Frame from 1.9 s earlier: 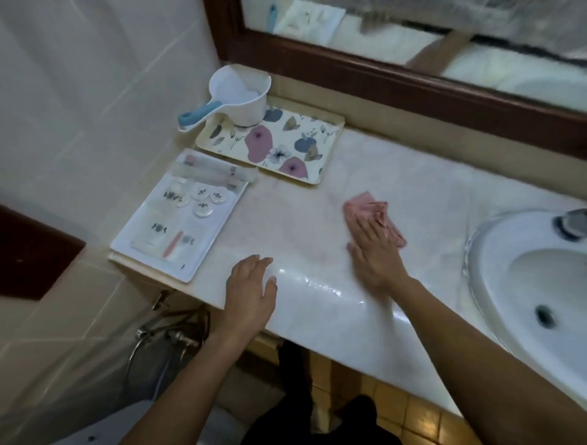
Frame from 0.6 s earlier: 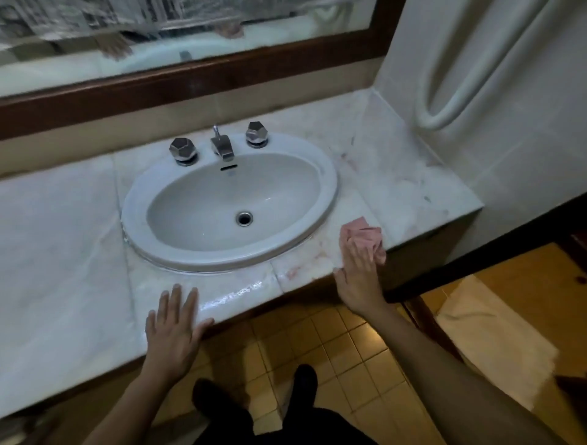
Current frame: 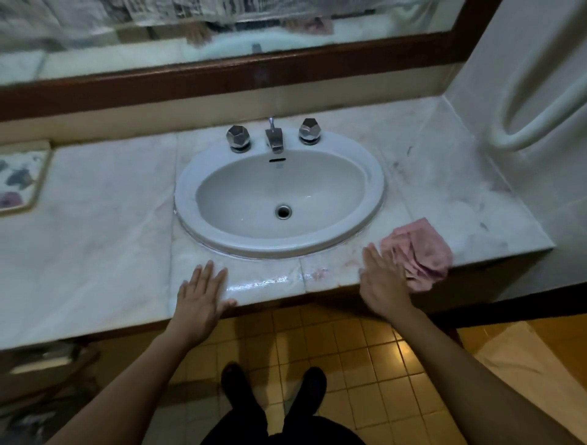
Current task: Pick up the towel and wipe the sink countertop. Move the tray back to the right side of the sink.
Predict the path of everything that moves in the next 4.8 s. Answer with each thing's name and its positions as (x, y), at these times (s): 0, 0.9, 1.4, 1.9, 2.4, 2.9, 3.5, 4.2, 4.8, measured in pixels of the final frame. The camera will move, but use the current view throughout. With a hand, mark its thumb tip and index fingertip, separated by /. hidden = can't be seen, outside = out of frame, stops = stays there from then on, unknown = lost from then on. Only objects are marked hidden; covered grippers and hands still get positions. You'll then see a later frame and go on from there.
pink towel: (418, 253) (283, 284) (164, 256) (146, 299) (85, 259) (78, 256) (73, 254) (69, 252) (69, 252)
white tray of toiletries: outside outside outside outside outside outside outside (323, 173) (427, 136)
left hand: (232, 296)/(221, 269) (212, 292)/(207, 270) (114, 336)/(111, 310) (21, 327)/(25, 312) outside outside outside (263, 213)/(257, 209) (372, 162)/(371, 156)
right hand: (362, 267)/(367, 248) (261, 305)/(266, 273) (142, 261)/(139, 235) (106, 315)/(110, 294) (38, 267)/(36, 247) (34, 265)/(29, 245) (106, 218)/(107, 223) (412, 199)/(402, 197) (474, 167)/(485, 162)

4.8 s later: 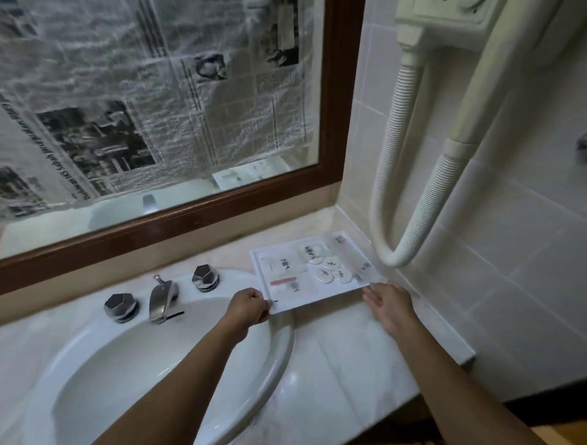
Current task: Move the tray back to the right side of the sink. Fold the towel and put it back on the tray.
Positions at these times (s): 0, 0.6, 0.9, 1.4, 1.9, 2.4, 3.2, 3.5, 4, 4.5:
white tray of toiletries: (315, 270) (318, 241) (316, 233) (314, 229) (311, 229) (305, 233) hidden hidden hidden hidden
left hand: (267, 308)/(262, 307) (285, 277)/(282, 276) (286, 265)/(284, 267) (291, 261)/(284, 256) (285, 260)/(280, 257) (182, 323)/(191, 316) outside outside outside outside
right hand: (369, 289)/(379, 279) (346, 262)/(353, 250) (340, 254)/(343, 244) (352, 239)/(361, 235) (338, 252)/(340, 245) (306, 289)/(302, 281) outside outside outside outside

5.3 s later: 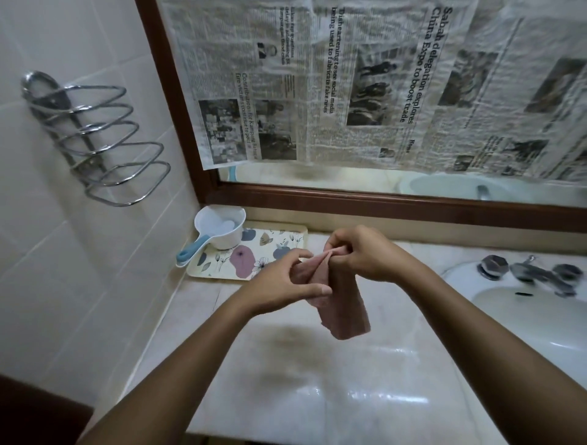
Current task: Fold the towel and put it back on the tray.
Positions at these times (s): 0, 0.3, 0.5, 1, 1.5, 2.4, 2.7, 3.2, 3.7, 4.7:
pink towel: (338, 295) (335, 292) (308, 283) (304, 254) (315, 267) (306, 285) (302, 298) (292, 280) (288, 255) (289, 257)
left hand: (329, 288)/(317, 259) (287, 276)/(293, 276) (283, 271)/(280, 271) (272, 225)/(269, 221) (314, 252)/(315, 257) (277, 274)/(279, 258) (273, 289)/(278, 265) (259, 274)/(266, 277) (257, 279)/(262, 275) (273, 272)/(282, 273)
right hand: (335, 259)/(329, 258) (329, 268)/(329, 257) (343, 270)/(341, 266) (330, 240)/(330, 238) (322, 237)/(316, 233) (331, 281)/(334, 271) (331, 300)/(323, 275) (310, 275)/(307, 276) (287, 271)/(288, 270) (305, 286)/(300, 277)

